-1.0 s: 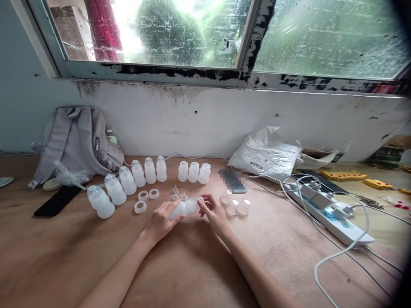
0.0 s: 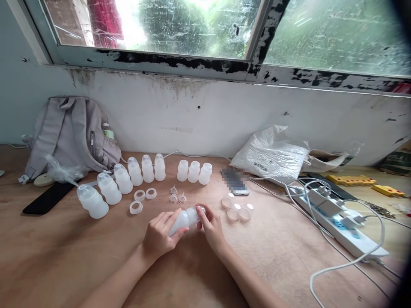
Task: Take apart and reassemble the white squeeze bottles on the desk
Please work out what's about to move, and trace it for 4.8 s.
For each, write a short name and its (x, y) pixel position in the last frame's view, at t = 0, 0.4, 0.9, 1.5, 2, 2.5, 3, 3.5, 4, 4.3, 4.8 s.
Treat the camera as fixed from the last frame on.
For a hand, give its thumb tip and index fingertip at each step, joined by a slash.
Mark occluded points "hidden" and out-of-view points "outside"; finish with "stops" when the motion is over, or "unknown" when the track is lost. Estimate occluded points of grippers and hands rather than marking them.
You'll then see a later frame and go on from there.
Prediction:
white squeeze bottle: (184, 221) (188, 208) (187, 207) (181, 201) (172, 171) stops
clear bottle cap: (198, 213) (201, 203) (189, 196) (181, 186) (177, 174) (174, 165) (171, 158) stops
white screw ring: (136, 207) (136, 207) (136, 207) (136, 207) (136, 207) (136, 207) (140, 205) (145, 204) (185, 200) (190, 208) (194, 210)
clear silicone nipple: (182, 198) (182, 198) (182, 198) (182, 198) (182, 198) (182, 198) (182, 198) (188, 196) (196, 211) (193, 207) (195, 209)
left hand: (184, 228)/(182, 210) (186, 219)/(185, 201) (191, 225)/(187, 205) (186, 190)/(188, 181) (176, 160)/(175, 155) (175, 161)/(176, 156) (161, 191)/(164, 183) (151, 205)/(147, 201) (182, 195)/(184, 194) (189, 202)/(193, 202) (193, 208)/(195, 205)
right hand: (198, 208)/(194, 210) (196, 208)/(203, 188) (192, 214)/(190, 203) (190, 218)/(189, 206) (194, 212)/(190, 204) (189, 215)/(186, 204) (185, 216)/(181, 202) (188, 211)/(184, 200) (197, 210)/(197, 209) stops

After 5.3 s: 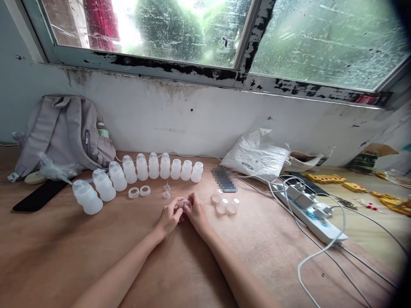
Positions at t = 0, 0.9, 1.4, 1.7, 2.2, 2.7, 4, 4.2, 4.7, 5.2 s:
white squeeze bottle: (175, 169) (175, 169) (175, 169) (174, 169) (187, 190) (183, 201) (183, 200) (183, 200) (184, 208) (174, 214)
white screw ring: (184, 204) (184, 206) (164, 192) (159, 187) (160, 188) (168, 193) (171, 194) (171, 195) (173, 196) (164, 205)
clear silicone nipple: (185, 203) (186, 204) (169, 191) (164, 187) (164, 187) (166, 190) (167, 193) (167, 193) (169, 191) (157, 199)
left hand: (182, 209)/(187, 201) (182, 200)/(183, 198) (166, 189)/(166, 183) (158, 185)/(160, 180) (159, 185)/(160, 182) (170, 193)/(169, 191) (169, 194)/(166, 184) (170, 194)/(166, 185) (171, 193)/(170, 184) (171, 197)/(167, 192)
right hand: (187, 204)/(188, 202) (187, 206)/(190, 206) (182, 190)/(181, 183) (176, 170)/(175, 162) (188, 185)/(192, 179) (182, 206)/(184, 192) (186, 206)/(183, 191) (187, 205)/(182, 191) (181, 208)/(180, 197) (171, 221)/(171, 203)

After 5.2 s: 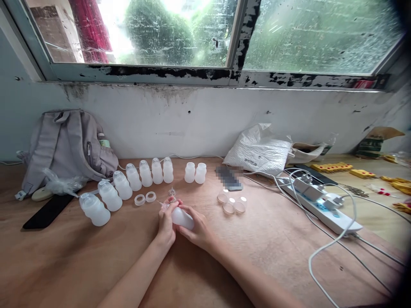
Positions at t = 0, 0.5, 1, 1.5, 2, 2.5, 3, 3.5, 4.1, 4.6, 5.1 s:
white squeeze bottle: (182, 219) (183, 225) (183, 215) (183, 219) (185, 221) (192, 224) (195, 227) (195, 228) (196, 221) (196, 216) (179, 171)
clear bottle cap: (229, 206) (229, 206) (229, 206) (217, 205) (206, 204) (217, 195) (209, 203) (205, 208) (202, 208) (202, 207) (187, 180)
white screw ring: (171, 211) (171, 212) (175, 201) (179, 201) (185, 202) (198, 208) (203, 212) (202, 214) (200, 212) (200, 210) (187, 183)
clear silicone nipple: (164, 205) (164, 206) (173, 193) (178, 193) (186, 194) (201, 202) (207, 205) hidden hidden hidden hidden
left hand: (177, 202)/(173, 197) (177, 204)/(175, 199) (183, 202)/(183, 200) (188, 204)/(184, 200) (195, 212)/(187, 203) (203, 222)/(199, 207) (205, 225)/(205, 213) (204, 222)/(203, 213) (203, 225)/(192, 217) (201, 222)/(191, 209) (159, 199)/(154, 191)
right hand: (180, 227)/(178, 208) (181, 220)/(185, 212) (191, 208)/(185, 206) (213, 201)/(214, 189) (206, 201)/(204, 192) (224, 187)/(220, 188) (214, 192)/(209, 193) (210, 197)/(205, 198) (207, 196)/(201, 200) (203, 199)/(199, 197) (178, 165)/(178, 160)

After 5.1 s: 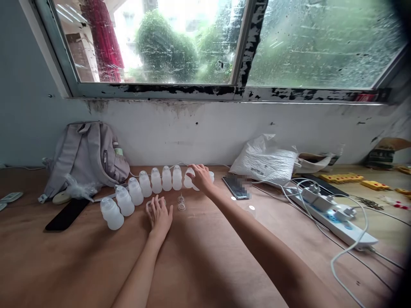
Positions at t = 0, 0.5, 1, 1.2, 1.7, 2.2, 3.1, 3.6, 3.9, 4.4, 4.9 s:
clear bottle cap: (198, 188) (187, 170) stops
white screw ring: (197, 191) (187, 172) stops
white screw ring: (164, 203) (165, 203) (166, 203) (168, 199) (189, 212) (189, 218) (197, 214) (196, 215) (197, 216) (183, 208) (173, 201)
clear silicone nipple: (181, 206) (181, 206) (181, 206) (181, 206) (193, 212) (189, 218) (197, 213) (197, 213) (197, 214) (183, 207) (173, 200)
left hand: (169, 205)/(164, 198) (168, 207)/(164, 201) (168, 205)/(168, 204) (171, 202)/(171, 200) (191, 217)/(191, 205) (193, 224)/(190, 213) (196, 216)/(198, 212) (194, 220)/(197, 213) (194, 221)/(197, 214) (183, 208)/(181, 205) (175, 203)/(175, 201)
right hand: (189, 173)/(188, 168) (186, 171)/(188, 166) (182, 211)/(183, 204) (184, 208)/(184, 205) (197, 212)/(195, 210) (200, 214)/(196, 212) (199, 214)/(201, 215) (199, 216)/(200, 215) (200, 217)/(199, 215) (199, 204)/(198, 194) (201, 183)/(199, 180)

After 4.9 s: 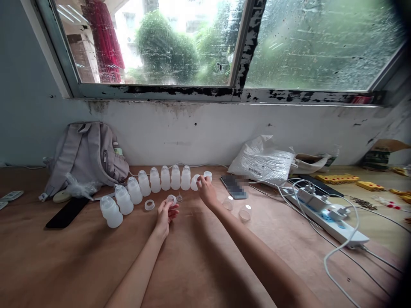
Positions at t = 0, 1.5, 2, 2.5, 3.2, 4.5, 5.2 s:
white squeeze bottle: (196, 182) (196, 212) (194, 213) (195, 214) (200, 221) (193, 217) (188, 217)
clear bottle cap: (228, 204) (228, 204) (228, 204) (228, 204) (228, 204) (228, 204) (212, 203)
white screw ring: (171, 200) (184, 205) (184, 207) (184, 207) (188, 208) (190, 201) (188, 201)
clear silicone nipple: (171, 199) (181, 202) (180, 204) (180, 205) (184, 203) (189, 194) (188, 194)
left hand: (173, 202)/(173, 200) (185, 205)/(187, 202) (180, 202)/(180, 199) (182, 204)/(178, 200) (184, 205)/(184, 198) (192, 208)/(193, 205) (185, 205)/(192, 208)
right hand: (199, 183)/(196, 179) (194, 218)/(195, 204) (193, 221)/(193, 204) (194, 220)/(193, 204) (198, 212)/(191, 212) (200, 209)/(190, 210) (222, 204)/(222, 192)

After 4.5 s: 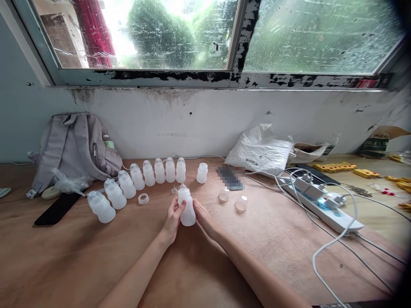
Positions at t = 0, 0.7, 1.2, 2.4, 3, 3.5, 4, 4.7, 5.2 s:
white squeeze bottle: (187, 210) (182, 210) (187, 217) (188, 216) (189, 213) (192, 172) stops
clear bottle cap: (223, 196) (207, 195) (211, 187) (195, 197) (194, 199) (193, 163) stops
white screw ring: (184, 193) (182, 193) (193, 202) (193, 202) (193, 203) (191, 181) (190, 165) stops
white screw ring: (143, 198) (143, 198) (143, 198) (143, 198) (143, 198) (143, 198) (149, 199) (157, 199) (176, 200)
clear silicone nipple: (182, 187) (182, 186) (196, 195) hidden hidden hidden hidden hidden hidden
clear silicone nipple: (174, 191) (174, 191) (174, 191) (174, 191) (174, 191) (174, 191) (174, 191) (175, 191) (182, 211)
left hand: (185, 201)/(186, 198) (178, 198)/(186, 200) (190, 205)/(193, 209) (197, 220)/(192, 213) (199, 219)/(194, 207) (163, 198)/(153, 188) (158, 200)/(150, 192) (158, 201)/(154, 192) (178, 204)/(176, 193)
right hand: (193, 202)/(183, 203) (217, 196)/(217, 184) (217, 186)/(213, 185) (199, 196)/(196, 193) (197, 195)/(195, 192) (194, 164)/(191, 160) (191, 163)/(189, 159) (174, 191)/(174, 190) (187, 211)/(185, 206)

